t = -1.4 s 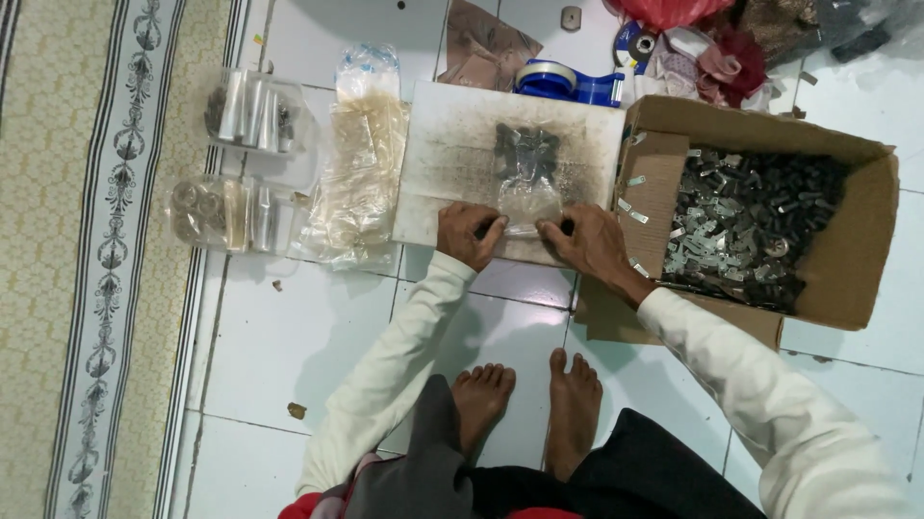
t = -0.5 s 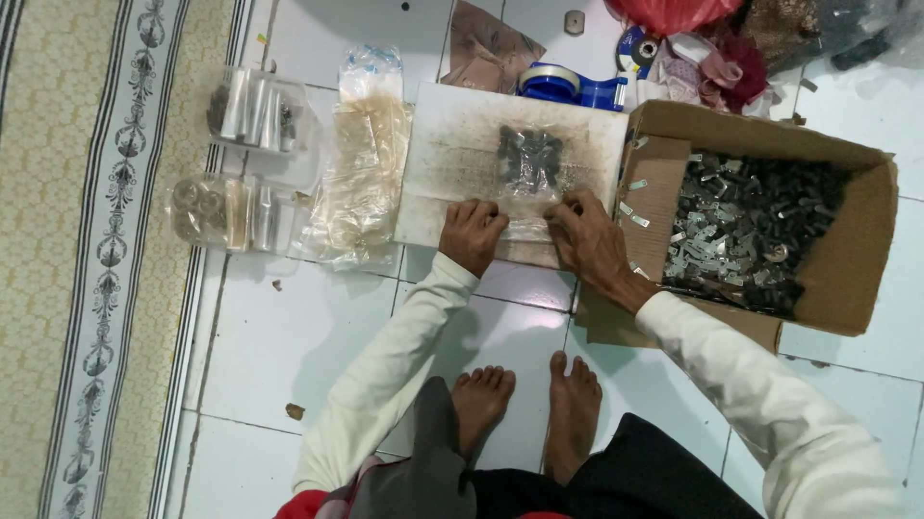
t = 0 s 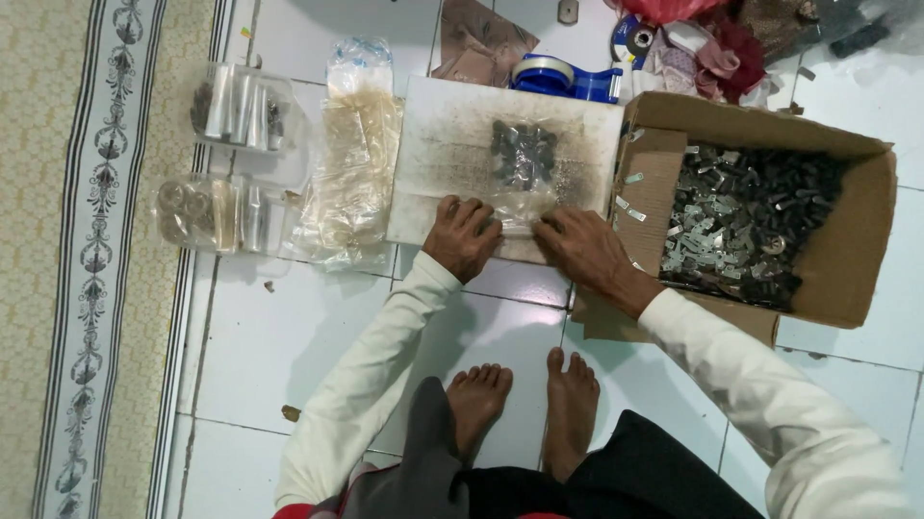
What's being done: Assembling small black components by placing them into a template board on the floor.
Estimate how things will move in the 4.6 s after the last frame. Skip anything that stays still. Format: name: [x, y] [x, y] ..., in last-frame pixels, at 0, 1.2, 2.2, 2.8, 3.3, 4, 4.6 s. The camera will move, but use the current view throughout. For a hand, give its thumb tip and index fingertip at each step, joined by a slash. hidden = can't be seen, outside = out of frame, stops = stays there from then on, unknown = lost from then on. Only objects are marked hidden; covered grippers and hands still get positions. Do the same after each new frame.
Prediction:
left hand: [505, 230]/[499, 224] [493, 210]/[496, 215] [498, 212]/[500, 206] [502, 214]/[501, 211] [492, 205]/[500, 195] [516, 214]/[516, 212] [524, 235]/[533, 209]
right hand: [539, 237]/[537, 229] [544, 224]/[538, 214] [539, 214]/[540, 213] [542, 219]/[544, 210] [541, 208]/[551, 213] [546, 202]/[555, 201] [577, 168]/[565, 160]

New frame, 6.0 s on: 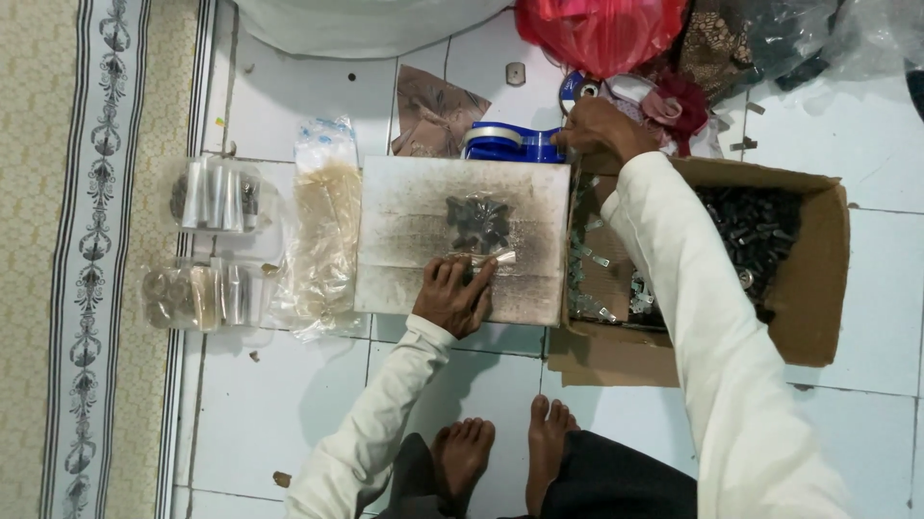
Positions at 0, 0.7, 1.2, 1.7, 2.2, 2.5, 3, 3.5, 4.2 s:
clear plastic bag of black parts: [479, 226] [481, 224] [483, 225] [484, 226] [479, 226] [463, 230] [451, 238] [458, 239] [460, 228]
left hand: [489, 286]/[495, 262] [490, 285]/[497, 259] [488, 288]/[492, 254] [488, 290]/[494, 255] [489, 286]/[492, 253] [488, 283]/[494, 258] [486, 283]/[488, 263] [488, 285]/[492, 263] [489, 286]/[474, 292]
right hand: [558, 143]/[571, 144] [561, 147]/[591, 136] [569, 147]/[581, 111] [578, 157]/[573, 133] [549, 111]/[548, 66] [490, 236]/[475, 234] [492, 253]/[461, 221] [499, 249]/[472, 221] [485, 242]/[470, 221]

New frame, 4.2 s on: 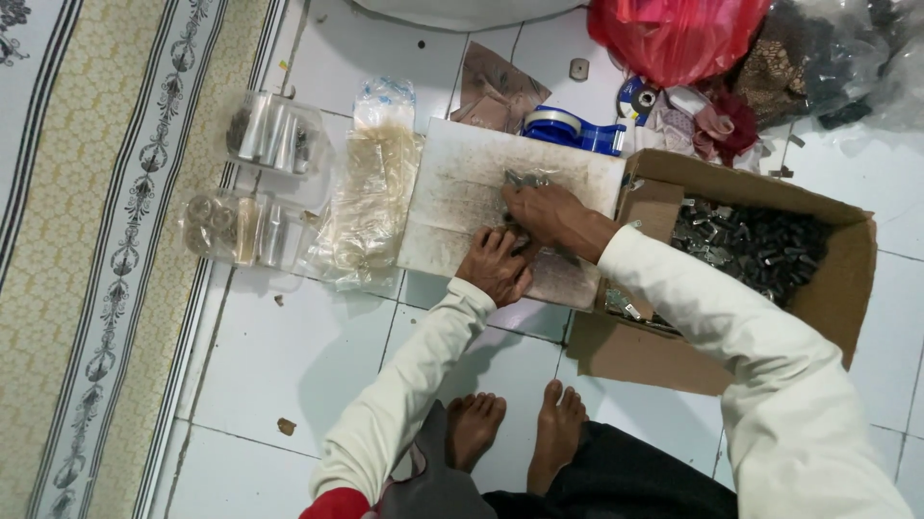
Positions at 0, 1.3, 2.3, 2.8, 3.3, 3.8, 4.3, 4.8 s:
clear plastic bag of black parts: [523, 199] [542, 199] [488, 197] [310, 151] [248, 105] [242, 144] stops
left hand: [532, 264]/[516, 268] [527, 202]/[527, 169] [459, 178]/[451, 179] [287, 151]/[283, 146] [223, 120]/[220, 108] [410, 154]/[415, 130] [558, 263]/[553, 261] [619, 270]/[630, 264]
right hand: [526, 224]/[516, 201] [547, 223]/[578, 211] [499, 204]/[511, 196] [319, 153]/[331, 136] [314, 174]/[324, 146] [417, 209]/[409, 204] [608, 262]/[603, 259] [695, 293]/[689, 280]

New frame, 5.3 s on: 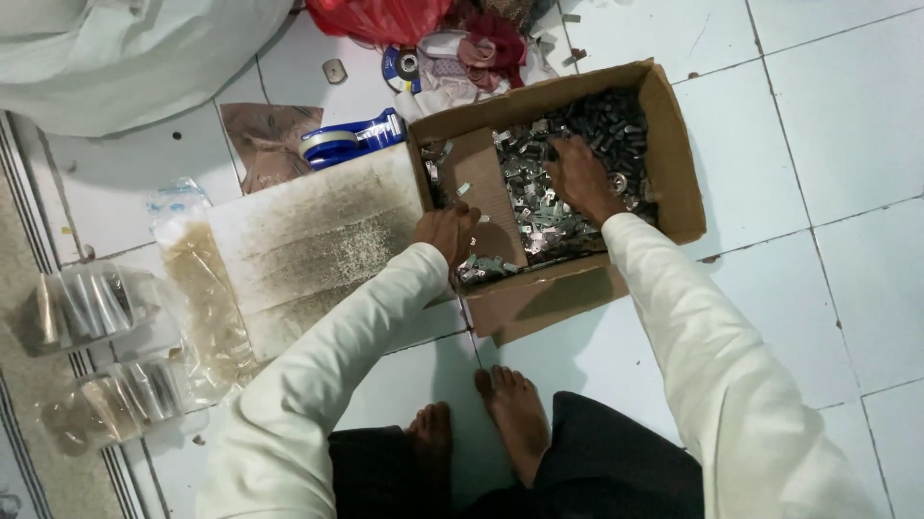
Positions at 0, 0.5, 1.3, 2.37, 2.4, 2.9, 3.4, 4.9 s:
small black component: hidden hidden hidden hidden hidden hidden [521, 169] [487, 187]
small silver metal clips: hidden [477, 207] [461, 192] [466, 194] [465, 194] [465, 196] [472, 198] [477, 197]
left hand: [462, 238]/[469, 222] [478, 211]/[482, 196] [480, 189]/[480, 179] [481, 194]/[487, 186] [481, 194]/[487, 186] [483, 199]/[486, 188] [482, 200]/[486, 190] [479, 193]/[482, 183]
right hand: [546, 159]/[551, 136] [549, 158]/[540, 137] [531, 188]/[521, 181] [513, 188]/[520, 178] [512, 189]/[519, 178] [508, 189]/[514, 181] [517, 171]/[512, 165] [493, 184]/[490, 179]

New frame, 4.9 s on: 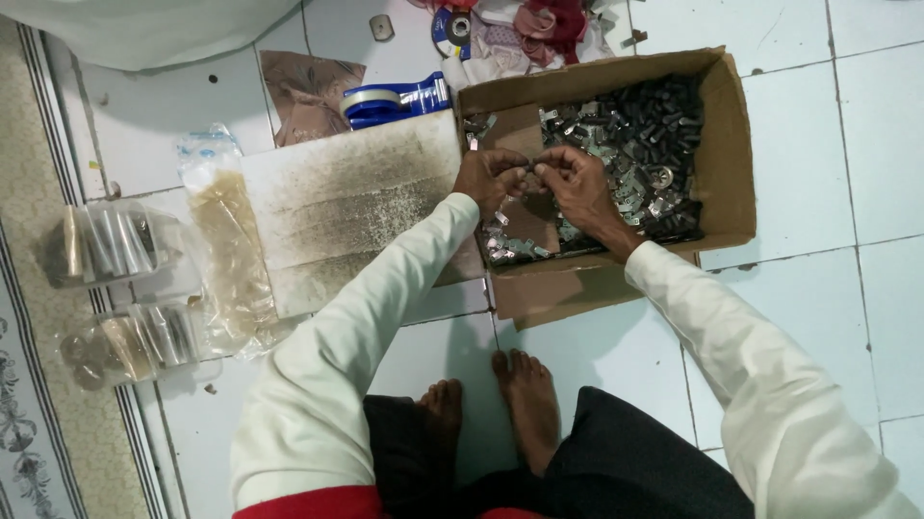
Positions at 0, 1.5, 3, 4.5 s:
small black component: [531, 167] [504, 158] [272, 186] [277, 144]
small silver metal clips: [517, 176] [500, 164] hidden hidden
left hand: [520, 172]/[525, 162] [506, 161]/[508, 146] [298, 205]/[291, 174] [559, 148]/[545, 145]
right hand: [540, 165]/[537, 159] [515, 156]/[513, 143] [274, 194]/[246, 163] [590, 133]/[584, 133]

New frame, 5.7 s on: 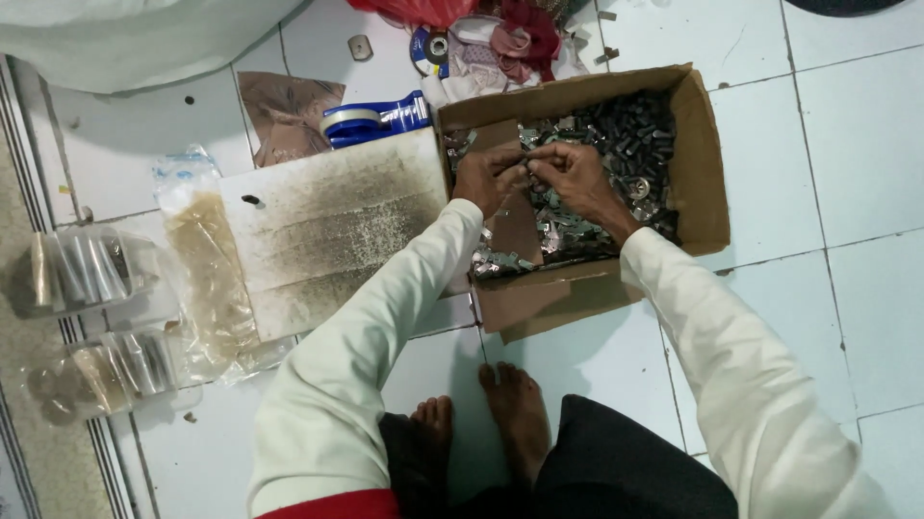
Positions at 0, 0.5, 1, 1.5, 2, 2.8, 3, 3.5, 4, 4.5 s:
small black component: hidden [540, 184] [550, 167] [516, 159] [441, 192] [391, 212] [392, 216] [392, 220] [348, 222] [276, 197]
small silver metal clips: [517, 167] [500, 173] [496, 173] [501, 171] [421, 212] [392, 228] [394, 232] [394, 236] [354, 232] [293, 211]
left hand: [525, 169]/[524, 154] [503, 171]/[510, 162] [502, 173]/[510, 162] [503, 168]/[510, 155] [425, 206]/[428, 191] [385, 218]/[388, 201] [386, 219]/[389, 204] [388, 222]/[391, 210] [351, 220]/[353, 206] [295, 230]/[287, 198]
right hand: [533, 165]/[531, 154] [541, 185]/[546, 179] [550, 170]/[548, 162] [525, 166]/[526, 153] [448, 194]/[443, 177] [399, 215]/[389, 209] [402, 219]/[385, 214] [401, 222]/[384, 225] [347, 226]/[338, 212] [279, 204]/[271, 195]

